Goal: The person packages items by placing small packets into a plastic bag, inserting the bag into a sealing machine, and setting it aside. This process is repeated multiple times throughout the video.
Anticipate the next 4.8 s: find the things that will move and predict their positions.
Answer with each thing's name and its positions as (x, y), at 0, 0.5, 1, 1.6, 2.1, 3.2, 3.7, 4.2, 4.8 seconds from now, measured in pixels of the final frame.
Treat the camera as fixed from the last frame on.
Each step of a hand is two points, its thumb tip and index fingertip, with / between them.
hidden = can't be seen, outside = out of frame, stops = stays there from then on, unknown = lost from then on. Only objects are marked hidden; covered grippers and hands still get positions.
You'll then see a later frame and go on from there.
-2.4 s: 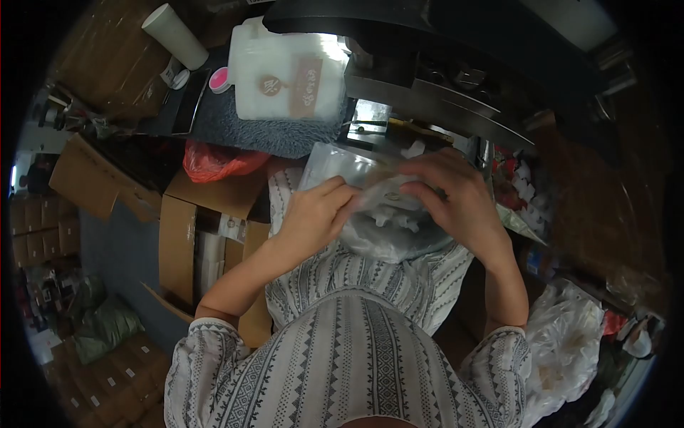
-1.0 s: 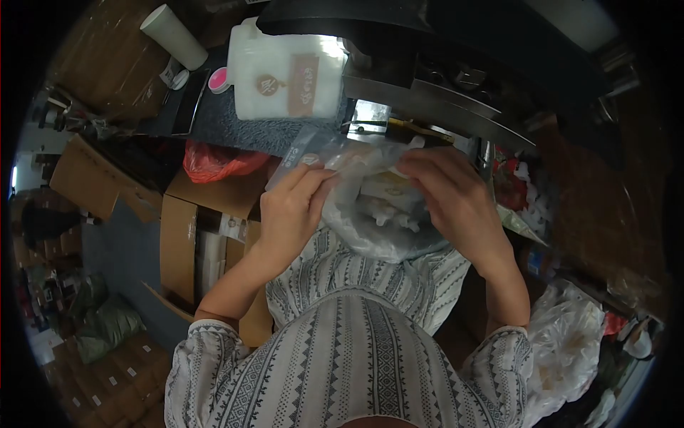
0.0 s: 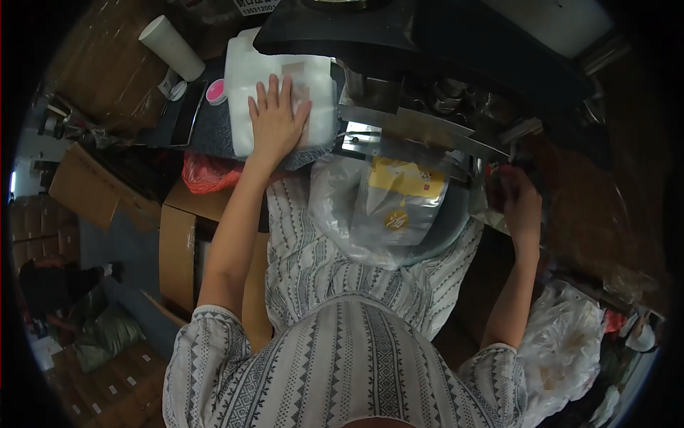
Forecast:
clear printed pouch: (284, 105) (288, 159) (378, 201) (392, 195) (392, 195) hidden hidden hidden hidden
clear printed pouch: hidden (275, 124) (275, 124) (280, 131) (288, 157) (397, 203) (397, 195) hidden hidden
clear printed pouch: hidden hidden hidden hidden (276, 120) (276, 120) (293, 172) (376, 201) (394, 193)
white plastic spout: hidden (437, 177) (409, 165) (408, 162) (406, 159) hidden hidden hidden hidden
white plastic spout: hidden hidden hidden hidden hidden hidden (455, 184) (418, 179) (412, 164)
left hand: (303, 101)/(286, 78) (285, 173)/(284, 160) (375, 205)/(373, 201) (302, 152)/(297, 137) (298, 165)/(299, 156) (398, 161)/(398, 168) (296, 181)/(297, 170) (376, 210)/(375, 204) (305, 151)/(296, 135)
right hand: (508, 185)/(505, 173) (441, 187)/(450, 173) (422, 178)/(429, 160) (502, 169)/(509, 156) (437, 197)/(433, 169) (508, 172)/(513, 157) (457, 196)/(463, 174) (421, 199)/(422, 168) (504, 179)/(505, 169)

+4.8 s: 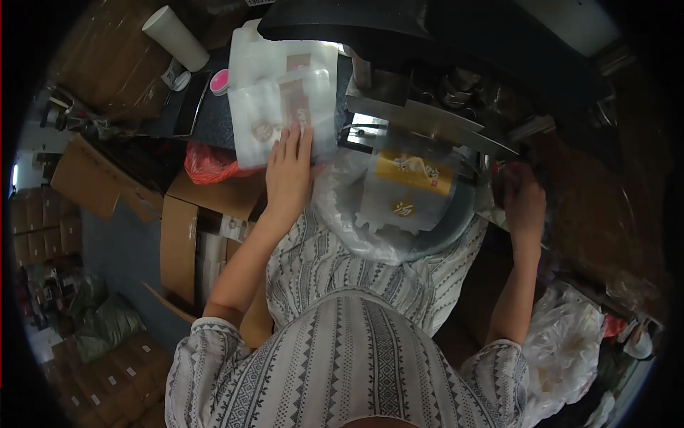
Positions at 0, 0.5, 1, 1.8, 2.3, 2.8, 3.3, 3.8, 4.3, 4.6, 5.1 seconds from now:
clear printed pouch: (283, 120) (288, 152) (385, 205) (404, 191) (404, 191) hidden hidden hidden hidden hidden hidden
clear printed pouch: hidden (275, 115) (275, 115) (294, 147) (298, 158) (387, 204) (399, 195) (399, 195) hidden hidden hidden
clear printed pouch: hidden hidden hidden (282, 117) (282, 117) (282, 117) (284, 124) (325, 188) (404, 201) (398, 196) (398, 196)
clear printed pouch: hidden hidden hidden hidden hidden hidden hidden (281, 118) (281, 118) (289, 126) (315, 158)
white plastic spout: hidden (412, 170) (414, 154) (424, 172) (430, 184) hidden hidden hidden hidden hidden hidden
white plastic spout: hidden hidden hidden hidden (461, 182) (422, 164) hidden hidden hidden hidden hidden
white plastic spout: hidden hidden hidden hidden hidden hidden hidden (387, 191) (396, 179) (401, 172) (408, 162)
left hand: (309, 143)/(301, 126) (297, 160)/(301, 147) (387, 192)/(384, 189) (299, 169)/(295, 149) (297, 170)/(298, 160) (388, 201)/(386, 195) (324, 141)/(316, 125) (335, 198)/(339, 189) (404, 156)/(404, 167) (314, 154)/(305, 128) (301, 177)/(308, 163)
right hand: (511, 178)/(512, 167) (414, 182)/(413, 163) (435, 175)/(438, 152) (514, 179)/(515, 169) (459, 190)/(466, 175) (429, 178)/(439, 150) (513, 184)/(518, 178) (395, 201)/(386, 174) (517, 157)/(526, 140) (506, 169)/(516, 154) (462, 195)/(464, 171)

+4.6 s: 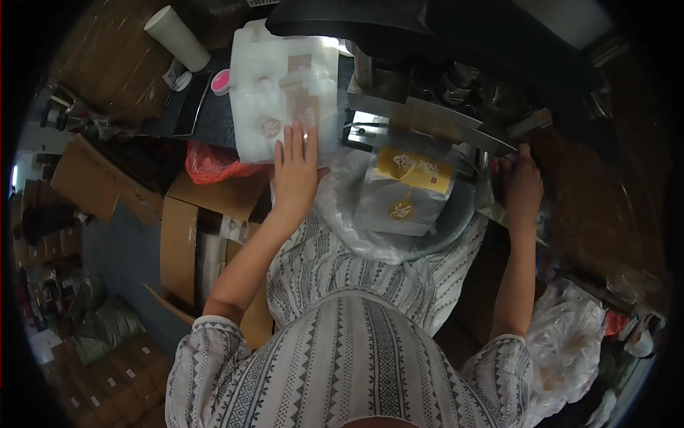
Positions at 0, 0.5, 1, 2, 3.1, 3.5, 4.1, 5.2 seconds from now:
clear printed pouch: (291, 124) (317, 154) (401, 205) (398, 186) hidden hidden hidden hidden
clear printed pouch: hidden (283, 129) (283, 129) (284, 128) (371, 184) (374, 186) (405, 186) hidden
clear printed pouch: hidden hidden hidden hidden (283, 121) (283, 121) (283, 121) (398, 203)
white plastic spout: hidden (464, 176) (425, 148) hidden hidden hidden hidden hidden
white plastic spout: hidden hidden hidden (409, 164) (419, 185) (421, 191) hidden hidden
left hand: (315, 153)/(306, 126) (302, 175)/(309, 160) (394, 195)/(387, 197) (296, 146)/(297, 134) (371, 205)/(375, 196) (379, 205)/(381, 199) (338, 128)/(328, 116) (395, 188)/(397, 191)
right hand: (505, 167)/(515, 152) (463, 191)/(464, 167) (454, 176)/(460, 146) (413, 175)/(412, 154) (425, 198)/(420, 175) (427, 199)/(423, 177) (521, 184)/(523, 186) (461, 170)/(462, 145)

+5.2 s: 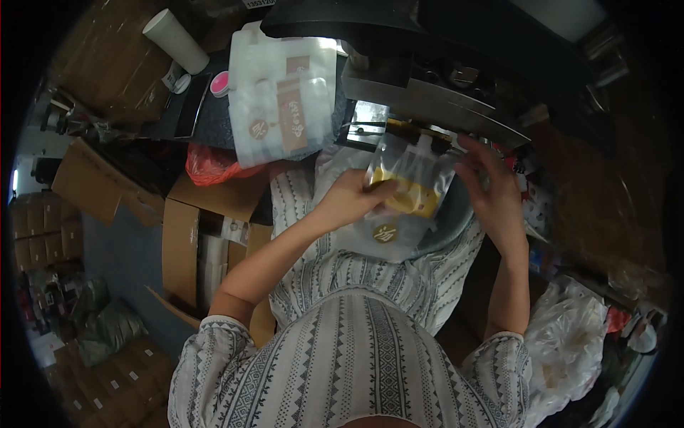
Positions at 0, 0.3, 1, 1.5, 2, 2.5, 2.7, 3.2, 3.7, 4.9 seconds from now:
clear printed pouch: (282, 122) (282, 122) (309, 171) (385, 200) (368, 215) (370, 207) (376, 205) (377, 187) (392, 196) hidden
clear printed pouch: hidden hidden (282, 124) (282, 124) (282, 124) (282, 124) (282, 124) (282, 124) (282, 124) (359, 178)
white plastic spout: hidden hidden (389, 168) (427, 172) (205, 190) hidden hidden hidden hidden hidden
white plastic spout: hidden hidden hidden hidden hidden hidden hidden (476, 181) (422, 164) hidden
left hand: (395, 187)/(396, 190) (399, 161)/(399, 166) (320, 185)/(323, 175) (382, 200)/(380, 196) (364, 215)/(371, 220) (361, 209)/(365, 211) (363, 208)/(364, 206) (355, 198)/(356, 196) (385, 201)/(384, 194) (362, 201)/(363, 193)
right hand: (460, 168)/(460, 143) (520, 181)/(524, 170) (402, 175)/(390, 154) (430, 179)/(428, 157) (224, 213)/(212, 198) (500, 170)/(506, 158) (520, 167)/(528, 157) (486, 181)/(487, 160) (425, 181)/(426, 165) (422, 186)/(414, 167)

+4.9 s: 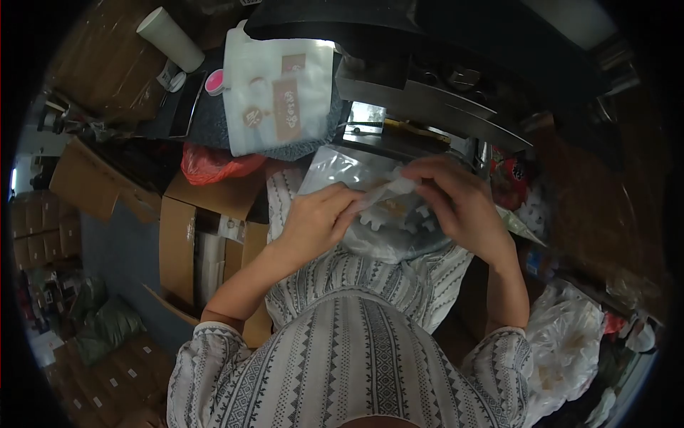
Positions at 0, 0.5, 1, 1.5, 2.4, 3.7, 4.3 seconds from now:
clear printed pouch: (355, 180) (404, 194) (403, 188) (403, 188) hidden hidden hidden
clear printed pouch: (276, 110) (276, 110) (284, 137) (340, 181) (403, 187) hidden hidden
clear printed pouch: hidden hidden hidden (277, 121) (283, 139) (402, 191) hidden
clear printed pouch: hidden hidden hidden hidden (275, 106) (284, 119) (341, 186)
white plastic spout: hidden hidden hidden hidden hidden (508, 172) (407, 193)
left hand: (357, 204)/(358, 196) (396, 153)/(396, 162) (301, 164)/(298, 137) (346, 202)/(348, 193) (300, 159)/(295, 137) (316, 148)/(304, 121) (347, 204)/(351, 198)
right hand: (418, 191)/(410, 171) (519, 169)/(526, 163) (512, 187)/(514, 182) (405, 193)/(414, 168) (522, 196)/(523, 191) (515, 178)/(519, 169) (421, 202)/(405, 181)

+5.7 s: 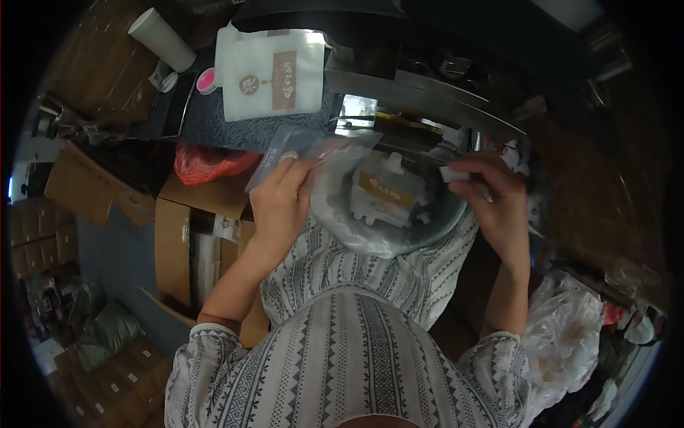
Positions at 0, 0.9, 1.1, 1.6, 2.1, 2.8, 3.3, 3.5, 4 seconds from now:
clear printed pouch: (310, 153) (394, 162) (400, 178) (400, 178) (400, 178) hidden hidden hidden hidden
clear printed pouch: (273, 77) (273, 77) (269, 78) (270, 86) (269, 90) (317, 170) (395, 187) stops
clear printed pouch: hidden hidden hidden hidden hidden (271, 89) (271, 89) (271, 89) (284, 153)
left hand: (310, 172)/(312, 162) (372, 141)/(378, 149) (290, 78)/(285, 72) (309, 74)/(290, 52) (297, 125)/(281, 97) (322, 187)/(322, 178) (391, 150)/(393, 155) (344, 123)/(335, 113) (292, 168)/(293, 157)
right hand: (456, 187)/(459, 162) (390, 216)/(390, 186) (371, 226)/(375, 195) (383, 234)/(378, 208) (494, 170)/(491, 163) (395, 180)/(391, 162) (480, 169)/(485, 148) (505, 166)/(508, 154) (414, 166)/(409, 143)

